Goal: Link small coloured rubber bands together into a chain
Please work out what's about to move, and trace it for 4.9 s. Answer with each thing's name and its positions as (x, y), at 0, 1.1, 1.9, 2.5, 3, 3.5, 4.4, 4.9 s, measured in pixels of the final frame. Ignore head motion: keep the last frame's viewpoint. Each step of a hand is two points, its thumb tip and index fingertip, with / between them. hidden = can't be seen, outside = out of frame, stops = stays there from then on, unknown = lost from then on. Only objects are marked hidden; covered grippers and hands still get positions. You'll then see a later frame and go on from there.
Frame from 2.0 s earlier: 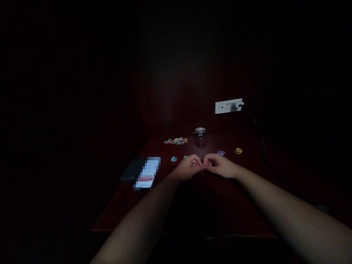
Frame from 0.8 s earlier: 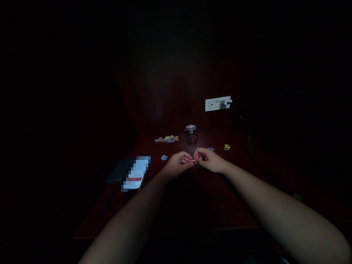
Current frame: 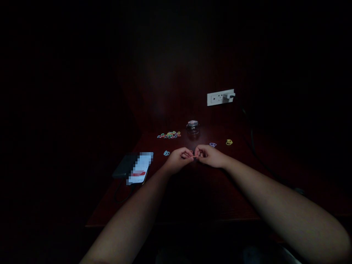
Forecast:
orange rubber band: (195, 157) (194, 157) (192, 149) (192, 152) stops
left hand: (195, 159)/(192, 157) (196, 158)/(193, 156) (191, 150)/(188, 149) (193, 153)/(191, 152) (194, 154)/(192, 153) stops
right hand: (197, 159)/(196, 157) (193, 157)/(197, 160) (186, 163)/(192, 159) (191, 153)/(195, 156) (195, 153)/(196, 154) stops

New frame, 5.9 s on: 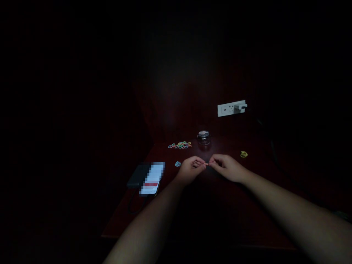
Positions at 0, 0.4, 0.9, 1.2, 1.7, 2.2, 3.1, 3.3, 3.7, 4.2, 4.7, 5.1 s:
orange rubber band: (207, 164) (207, 164) (207, 162) (207, 162) (208, 162) (209, 158) (208, 165) (208, 165) (207, 166) (193, 157) (197, 163) (198, 160)
left hand: (207, 166)/(205, 164) (207, 165)/(205, 164) (206, 164)/(204, 164) (206, 165)/(203, 165) (207, 165)/(204, 166) (206, 165)/(204, 165) (207, 164)/(206, 164) (208, 165)/(207, 165) (206, 165)/(206, 165) (194, 157)/(192, 159) (198, 162)/(195, 164) (200, 160)/(198, 161)
right hand: (210, 164)/(211, 167) (210, 163)/(212, 167) (211, 162)/(212, 166) (211, 160)/(213, 165) (212, 160)/(213, 164) (213, 157)/(215, 162) (210, 167)/(214, 171) (209, 169)/(214, 171) (208, 172)/(212, 173) (209, 179)/(213, 180) (209, 178)/(210, 178) (209, 178)/(209, 178)

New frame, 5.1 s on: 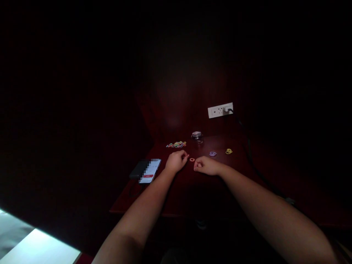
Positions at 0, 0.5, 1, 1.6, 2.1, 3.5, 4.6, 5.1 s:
orange rubber band: (187, 156) (194, 158) (195, 159) (195, 159) (192, 160) (192, 160) hidden hidden
left hand: (188, 156)/(188, 157) (190, 162)/(193, 161) (177, 155)/(179, 153) (194, 156)/(199, 157) (185, 147)/(189, 149) (178, 143)/(177, 145) (191, 163)/(192, 163) (191, 162)/(193, 163)
right hand: (195, 171)/(196, 171) (196, 169)/(199, 170) (198, 164)/(198, 166) (198, 166)/(196, 165) (198, 165)/(198, 164) (199, 169)/(203, 169) (191, 164)/(193, 164) (192, 163)/(195, 163)

